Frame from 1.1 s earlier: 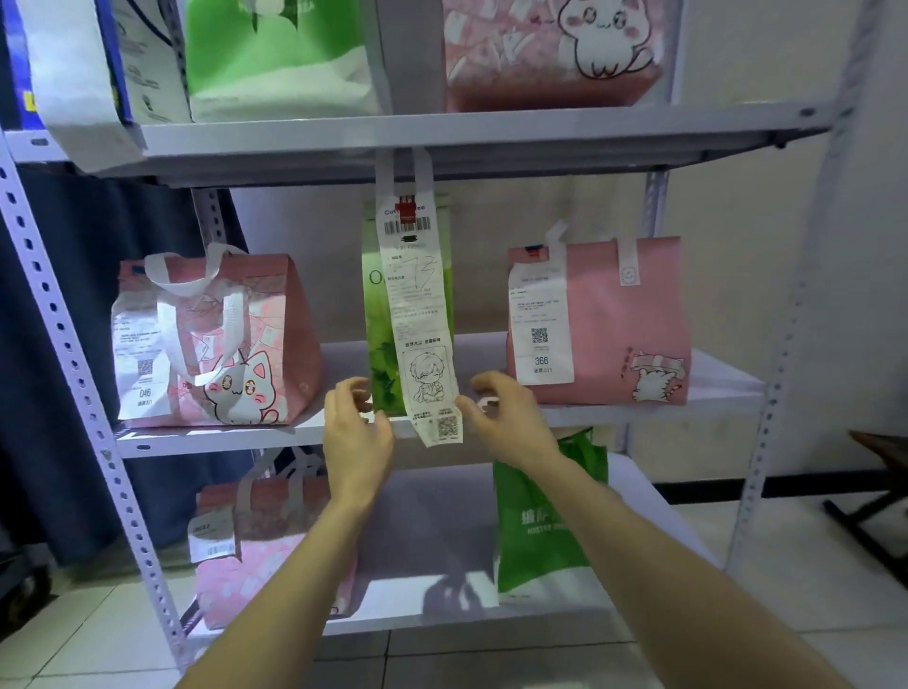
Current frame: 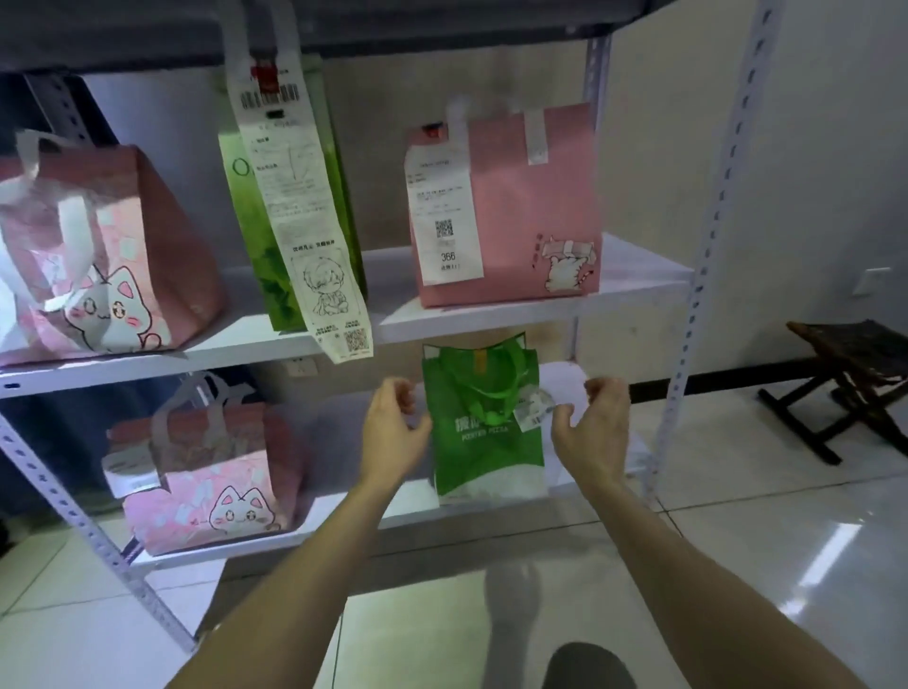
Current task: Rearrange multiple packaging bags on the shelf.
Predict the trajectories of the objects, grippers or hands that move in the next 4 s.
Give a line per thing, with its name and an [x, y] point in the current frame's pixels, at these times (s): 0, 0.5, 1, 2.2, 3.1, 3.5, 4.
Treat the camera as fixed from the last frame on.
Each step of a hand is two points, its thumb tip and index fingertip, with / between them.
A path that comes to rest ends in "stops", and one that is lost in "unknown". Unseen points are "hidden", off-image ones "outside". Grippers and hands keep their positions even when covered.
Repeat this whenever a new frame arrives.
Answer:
green tote bag with white base and small label: [484, 423] [456, 422] [370, 434] [383, 422] stops
left hand: [426, 414]/[414, 393] [440, 498]/[410, 445] [354, 513]/[324, 458] [283, 349]/[299, 313] outside outside outside
right hand: [568, 406]/[588, 390] [489, 478]/[493, 442] [407, 494]/[414, 451] [394, 285]/[390, 296] outside outside outside

